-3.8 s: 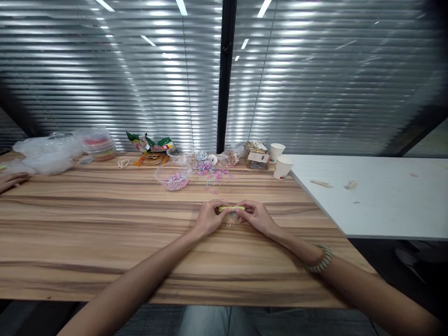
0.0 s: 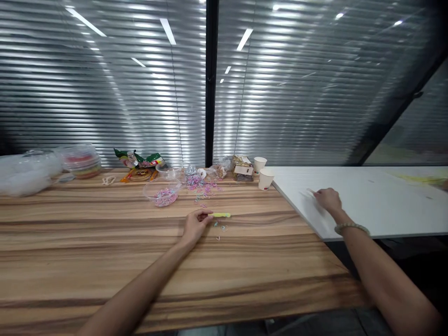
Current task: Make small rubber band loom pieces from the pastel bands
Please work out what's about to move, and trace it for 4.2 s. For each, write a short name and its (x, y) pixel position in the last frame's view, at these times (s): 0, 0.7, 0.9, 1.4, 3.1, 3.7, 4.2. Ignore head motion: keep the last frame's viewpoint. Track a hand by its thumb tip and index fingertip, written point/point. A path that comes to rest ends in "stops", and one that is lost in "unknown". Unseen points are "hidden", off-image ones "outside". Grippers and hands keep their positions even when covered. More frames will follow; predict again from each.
yellow-green stick: (220, 215) (221, 213) (221, 213) (221, 212) (47, 225) stops
long beige stick: (313, 192) (310, 191) (311, 189) (259, 198) (229, 205) (229, 205) (223, 199)
short beige stick: hidden hidden hidden hidden (238, 207) (239, 206) (228, 198)
left hand: (214, 216)/(213, 213) (215, 215)/(214, 212) (215, 215)/(214, 212) (213, 211)/(213, 211) (40, 220)/(41, 227) (218, 222)/(221, 218) (217, 223)/(218, 224)
right hand: (315, 192)/(316, 195) (314, 195)/(314, 195) (312, 191)/(314, 192) (265, 202)/(263, 203) (240, 208)/(238, 214) (242, 208)/(237, 207) (231, 200)/(228, 200)

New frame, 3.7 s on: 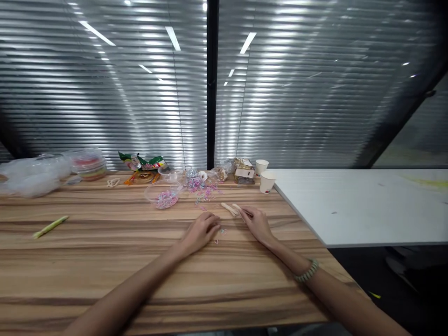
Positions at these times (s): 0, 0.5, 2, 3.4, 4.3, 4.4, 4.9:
long beige stick: (230, 208) (224, 202) (218, 221) (215, 222) stops
short beige stick: (238, 209) (229, 201) (219, 218) (216, 221) (216, 222) (216, 222) hidden
left hand: (217, 225)/(221, 221) (217, 225)/(218, 227) (212, 221)/(212, 217) (212, 221)/(213, 219) stops
right hand: (242, 211)/(237, 210) (231, 203)/(229, 203) (216, 223)/(212, 216) (220, 222)/(221, 223) (218, 225)/(215, 227) (219, 224)/(215, 226) (217, 227)/(210, 221)

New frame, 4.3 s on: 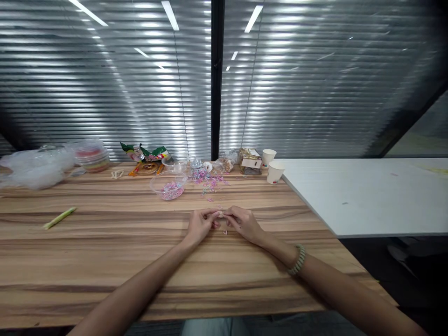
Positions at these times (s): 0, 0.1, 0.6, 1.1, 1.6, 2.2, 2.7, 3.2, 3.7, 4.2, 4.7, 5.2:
long beige stick: (222, 216) (222, 215) (220, 216) (221, 214) (223, 210) (226, 205) (226, 205) (226, 204) (226, 205) (229, 201) stops
short beige stick: (223, 214) (223, 213) hidden hidden hidden (230, 203) (229, 204) (230, 202) (230, 203) (232, 200) (233, 199) (229, 204)
left hand: (221, 213)/(222, 211) (221, 213)/(221, 210) (219, 212)/(219, 212) (221, 212)/(219, 207) (222, 220)/(225, 216) (219, 214)/(221, 216) (218, 211)/(218, 215) (220, 216)/(220, 217) (221, 217)/(224, 219) (225, 218)/(226, 224) (222, 215)/(227, 215) (218, 211)/(219, 209)
right hand: (226, 217)/(222, 219) (227, 216)/(222, 217) (225, 219)/(217, 212) (226, 218)/(221, 213) (236, 209)/(225, 194) (225, 217)/(219, 213) (225, 217)/(224, 220) (225, 218)/(226, 219) (227, 219)/(226, 221) (229, 214)/(228, 217) (226, 213)/(225, 214) (232, 210)/(228, 194)

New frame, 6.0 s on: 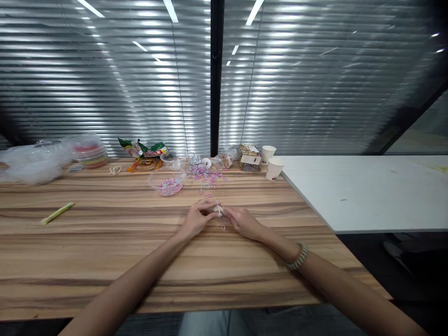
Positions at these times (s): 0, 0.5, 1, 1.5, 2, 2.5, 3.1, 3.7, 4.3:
long beige stick: (220, 210) (219, 210) (220, 207) (224, 204) (218, 214) (219, 212) (221, 211) (224, 207) (231, 197)
short beige stick: (222, 208) (221, 207) (223, 206) (227, 202) (220, 212) (222, 209) (223, 210) (229, 206) (236, 196)
left hand: (220, 214)/(222, 203) (220, 212)/(223, 206) (221, 211)/(224, 213) (224, 215)/(227, 218) (217, 205)/(218, 214) (219, 206)/(220, 211) (221, 212)/(222, 206) (226, 216)/(227, 221) (227, 229)/(226, 229)
right hand: (226, 216)/(217, 209) (226, 213)/(220, 208) (226, 211)/(221, 211) (228, 203)/(228, 214) (225, 216)/(219, 215) (226, 216)/(221, 215) (226, 214)/(219, 211) (226, 207)/(222, 207) (230, 200)/(229, 201)

